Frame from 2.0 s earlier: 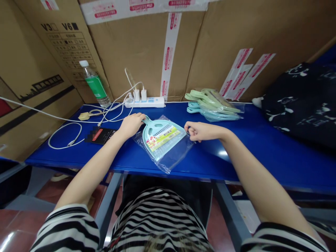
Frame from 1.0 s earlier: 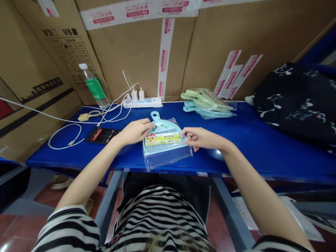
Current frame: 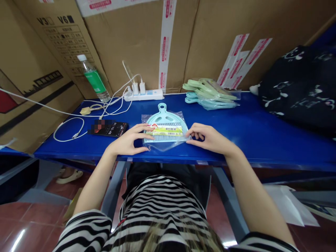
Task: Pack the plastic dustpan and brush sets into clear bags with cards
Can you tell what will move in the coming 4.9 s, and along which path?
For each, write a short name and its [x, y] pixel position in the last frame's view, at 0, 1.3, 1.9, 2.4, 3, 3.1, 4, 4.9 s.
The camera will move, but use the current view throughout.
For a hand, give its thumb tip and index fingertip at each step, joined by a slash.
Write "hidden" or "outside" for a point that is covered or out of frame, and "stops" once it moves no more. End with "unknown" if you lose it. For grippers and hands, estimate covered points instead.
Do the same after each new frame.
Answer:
left hand: [148, 147]/[155, 142] [150, 133]/[148, 138] [149, 133]/[151, 132] [146, 132]/[151, 128] [147, 133]/[159, 135] [147, 133]/[160, 134] [146, 134]/[158, 133] [141, 131]/[148, 133]
right hand: [186, 142]/[185, 141] [181, 135]/[189, 138] [181, 131]/[183, 130] [183, 133]/[182, 130] [185, 134]/[183, 132] [185, 134]/[181, 133] [175, 135]/[172, 136] [182, 131]/[186, 140]

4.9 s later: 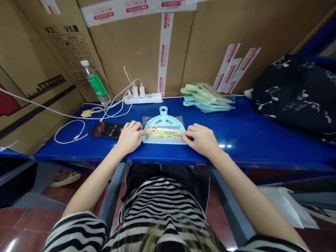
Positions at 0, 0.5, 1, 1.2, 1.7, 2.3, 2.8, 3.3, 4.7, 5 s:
left hand: [141, 132]/[147, 135] [141, 132]/[146, 135] [151, 140]/[155, 141] [151, 140]/[157, 140] [149, 135]/[154, 135] [145, 133]/[151, 135] [141, 132]/[147, 133] [147, 136]/[157, 137] [150, 136]/[158, 135] [148, 136]/[155, 135]
right hand: [181, 133]/[184, 141] [182, 132]/[188, 142] [176, 134]/[174, 137] [171, 139]/[168, 140] [174, 132]/[166, 132] [172, 133]/[167, 134] [171, 131]/[170, 135] [172, 132]/[170, 134] [165, 136]/[161, 136] [166, 136]/[163, 137]

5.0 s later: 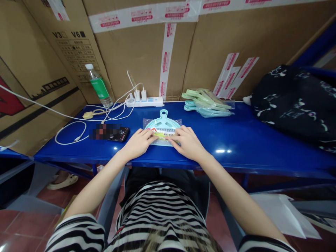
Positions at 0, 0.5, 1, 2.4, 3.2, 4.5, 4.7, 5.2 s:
left hand: [150, 139]/[157, 138] [147, 138]/[154, 137] [147, 138]/[154, 137] [146, 139]/[155, 137] [148, 138]/[159, 136] [139, 135]/[143, 137] stops
right hand: [168, 139]/[165, 140] [170, 139]/[168, 141] [172, 138]/[167, 139] [171, 139]/[167, 139] [169, 139]/[164, 138] [181, 135]/[186, 143] stops

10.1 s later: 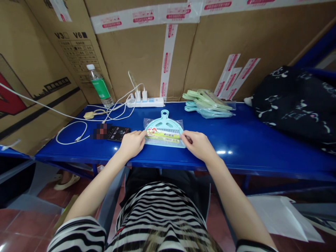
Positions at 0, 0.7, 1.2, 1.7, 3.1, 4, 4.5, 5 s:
left hand: [141, 137]/[145, 137] [152, 148]/[158, 148] [153, 148]/[163, 144] [154, 148]/[163, 144] [155, 148]/[162, 143] [155, 148]/[162, 143] [155, 147]/[161, 143] [153, 143]/[156, 141]
right hand: [181, 136]/[183, 143] [177, 140]/[181, 141] [180, 138]/[182, 140] [180, 136]/[181, 139] [183, 137]/[182, 138] [175, 139]/[170, 140] [177, 137]/[172, 139] [179, 137]/[174, 140]

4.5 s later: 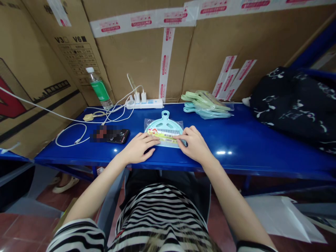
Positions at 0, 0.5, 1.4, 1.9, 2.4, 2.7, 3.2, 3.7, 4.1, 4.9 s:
left hand: [154, 148]/[160, 144] [152, 144]/[156, 142] [151, 144]/[155, 142] [150, 143]/[155, 142] [150, 143]/[155, 142] [150, 143]/[155, 142] [150, 143]/[155, 141] [150, 143]/[155, 140] [152, 144]/[156, 138] [145, 138]/[147, 137]
right hand: [176, 138]/[171, 141] [178, 139]/[173, 141] [179, 138]/[173, 141] [179, 138]/[174, 141] [180, 138]/[175, 141] [180, 138]/[174, 140] [180, 139]/[174, 141] [182, 139]/[179, 141] [181, 139]/[182, 141] [183, 138]/[180, 137]

